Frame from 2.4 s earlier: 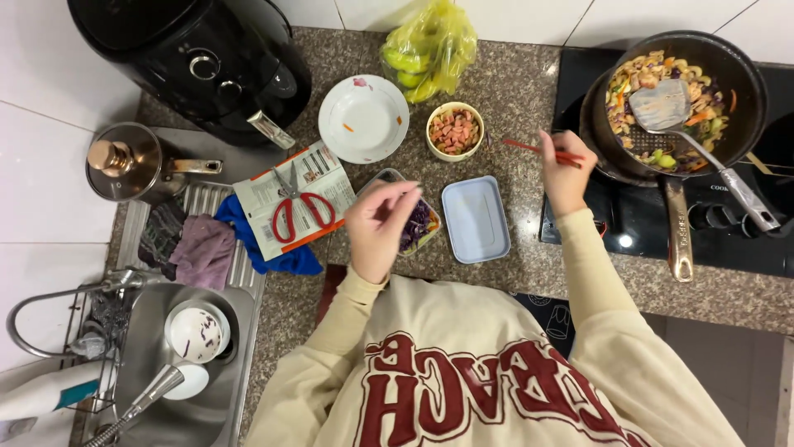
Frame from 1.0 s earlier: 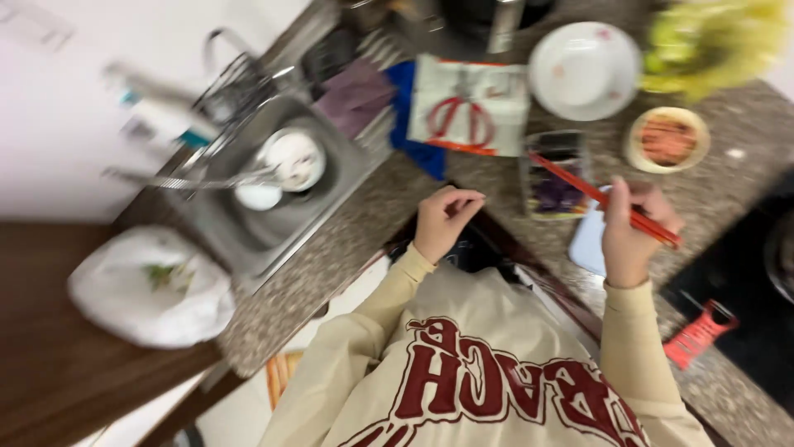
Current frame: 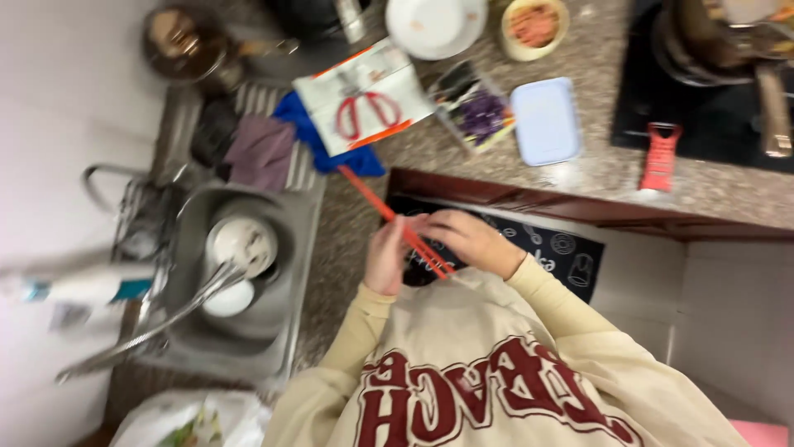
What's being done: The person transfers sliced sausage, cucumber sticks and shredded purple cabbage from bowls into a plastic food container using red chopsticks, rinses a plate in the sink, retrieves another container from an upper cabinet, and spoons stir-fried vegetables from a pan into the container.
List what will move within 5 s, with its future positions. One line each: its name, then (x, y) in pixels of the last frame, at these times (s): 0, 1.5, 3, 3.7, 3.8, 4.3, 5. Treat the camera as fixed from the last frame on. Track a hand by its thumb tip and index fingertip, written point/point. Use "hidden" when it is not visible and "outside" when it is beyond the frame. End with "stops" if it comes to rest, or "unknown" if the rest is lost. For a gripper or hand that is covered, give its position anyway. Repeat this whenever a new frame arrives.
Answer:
red chopsticks: (397, 223) (406, 217) (379, 239) (323, 329) (331, 314) (322, 253) (284, 259)
left hand: (397, 220)/(415, 219) (462, 175)/(471, 172) (421, 224)/(429, 218) (332, 349)/(333, 339) (327, 332)/(330, 323) (188, 353)/(154, 350) (215, 304)/(194, 308)
right hand: (449, 237)/(434, 224) (603, 4)/outside outside (324, 305)/(324, 299) (322, 318)/(324, 318) (304, 293)/(304, 297) (259, 296)/(263, 301)

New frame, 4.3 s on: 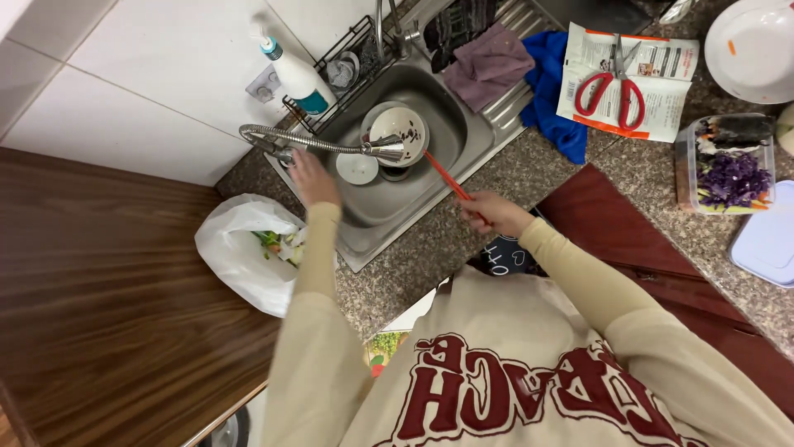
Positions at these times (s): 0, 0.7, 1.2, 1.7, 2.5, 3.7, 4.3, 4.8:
red chopsticks: (454, 186) (417, 166) (427, 165) (434, 167) (444, 170) (415, 182) stops
white plate with flower print: (753, 50) (753, 50) (753, 50) (753, 50) (753, 50) (753, 50) (763, 81) (774, 60)
left hand: (332, 178)/(313, 156) (372, 158)/(356, 149) (378, 150)/(364, 136) (366, 144)/(352, 132) (338, 165)/(329, 157) (372, 173)/(370, 163) (376, 168)/(374, 165) (389, 180)/(389, 174)
right hand: (460, 202)/(453, 206) (420, 177)/(414, 184) (429, 183)/(423, 187) (437, 185)/(432, 189) (446, 189)/(441, 191) (503, 212)/(499, 202) (738, 103)/(735, 99) (754, 80)/(752, 86)

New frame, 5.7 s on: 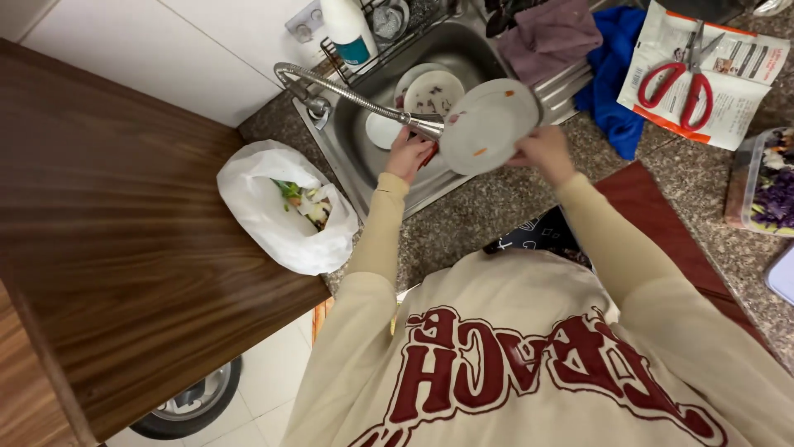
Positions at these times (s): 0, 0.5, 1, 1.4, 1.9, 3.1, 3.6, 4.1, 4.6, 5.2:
white plate with flower print: (489, 127) (448, 107) (432, 96) stops
light blue lid: (783, 273) (783, 273) (783, 273) (783, 273) (783, 273) outside outside outside outside (779, 197)
clear container of purple cabbage and food: (765, 183) (765, 183) (765, 183) (765, 183) (765, 183) (765, 183) (765, 183) (765, 183) (751, 209) hidden
left hand: (427, 141)/(420, 118) (421, 144)/(413, 126) (349, 128)/(349, 125) (375, 136)/(358, 120) (468, 161)/(460, 142) (727, 125)/(709, 131) (714, 91)/(709, 91) outside outside outside
right hand: (516, 142)/(512, 143) (450, 130)/(451, 121) (490, 136)/(487, 127) (513, 142)/(512, 128) (615, 244)/(610, 231) outside outside outside outside outside

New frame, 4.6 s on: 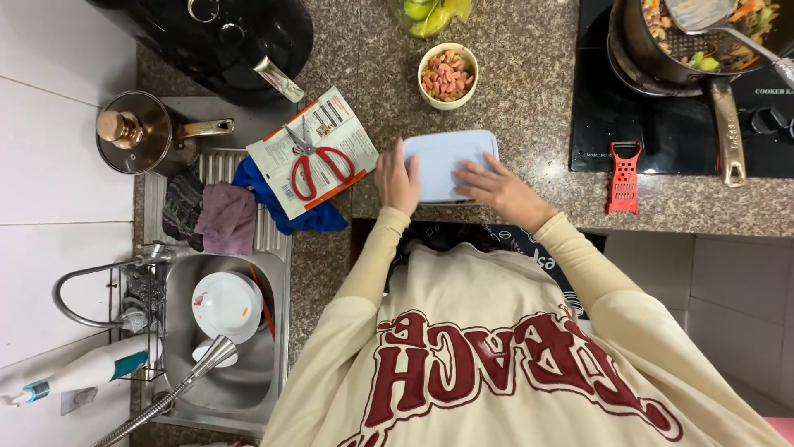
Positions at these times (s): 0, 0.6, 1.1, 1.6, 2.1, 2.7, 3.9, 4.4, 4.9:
light blue lid: (449, 165) (451, 168) (451, 172) (451, 174) (452, 174) (450, 178) (454, 196) (456, 186) (452, 181)
left hand: (418, 156)/(401, 137) (434, 174)/(432, 143) (443, 176)/(436, 144) (443, 178)/(438, 147) (442, 172)/(441, 141) (444, 167)/(426, 139) (463, 212)/(443, 168) (449, 221)/(418, 159) (445, 224)/(413, 161)
right hand: (481, 197)/(460, 186) (475, 216)/(455, 195) (440, 217)/(444, 152) (445, 220)/(442, 156) (443, 216)/(441, 155) (444, 175)/(449, 141) (454, 188)/(474, 147) (441, 217)/(439, 171) (433, 230)/(423, 179)

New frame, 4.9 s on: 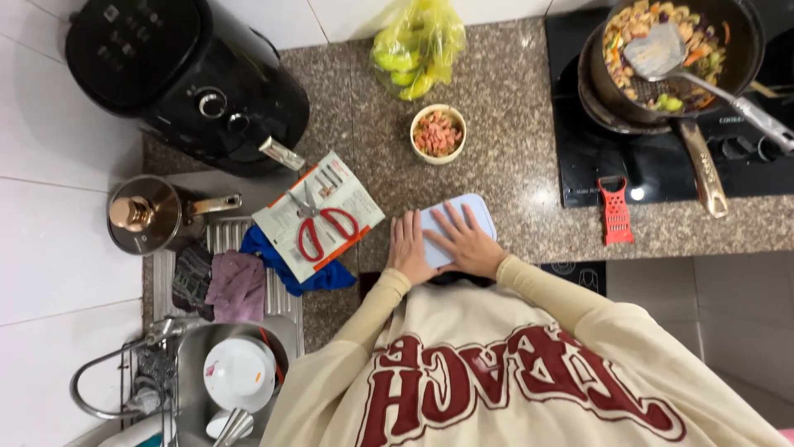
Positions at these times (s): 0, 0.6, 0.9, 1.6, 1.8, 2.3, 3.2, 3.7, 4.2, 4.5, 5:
light blue lid: (452, 231) (434, 226) (418, 169) (447, 108) (497, 173) stops
clear container of purple cabbage and food: hidden (425, 237) (394, 187) (422, 124) (437, 120) stops
cream bowl of sliced sausage: (438, 134) (448, 128) (460, 118) (514, 127) stops
left hand: (449, 272)/(414, 215) (441, 266)/(421, 208) (438, 200)/(399, 161) (445, 143)/(413, 110) (380, 178)/(354, 164) outside outside outside unknown
right hand: (438, 279)/(425, 231) (465, 134)/(467, 121) (482, 131)/(481, 111) (535, 138)/(536, 124) (512, 139)/(519, 120) (322, 369)/(282, 347) unknown

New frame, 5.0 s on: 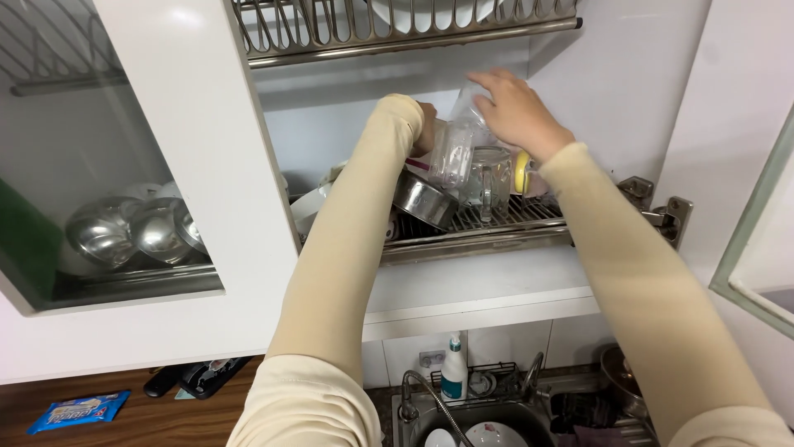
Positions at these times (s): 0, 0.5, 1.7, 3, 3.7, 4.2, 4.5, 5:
translucent container with pink rim: (424, 147) (432, 113) (446, 436) outside outside outside outside outside
cream snap lid: (337, 173) (337, 173) (402, 162) hidden outside outside outside outside
clear plastic tub: (453, 154) (464, 151) (532, 171) hidden hidden hidden hidden hidden
left hand: (410, 153)/(416, 139) (418, 148)/(408, 99) outside/(390, 384) outside/(442, 434) outside outside outside outside
right hand: (471, 110)/(467, 79) (452, 152)/(455, 122) (420, 155)/(419, 145) unknown

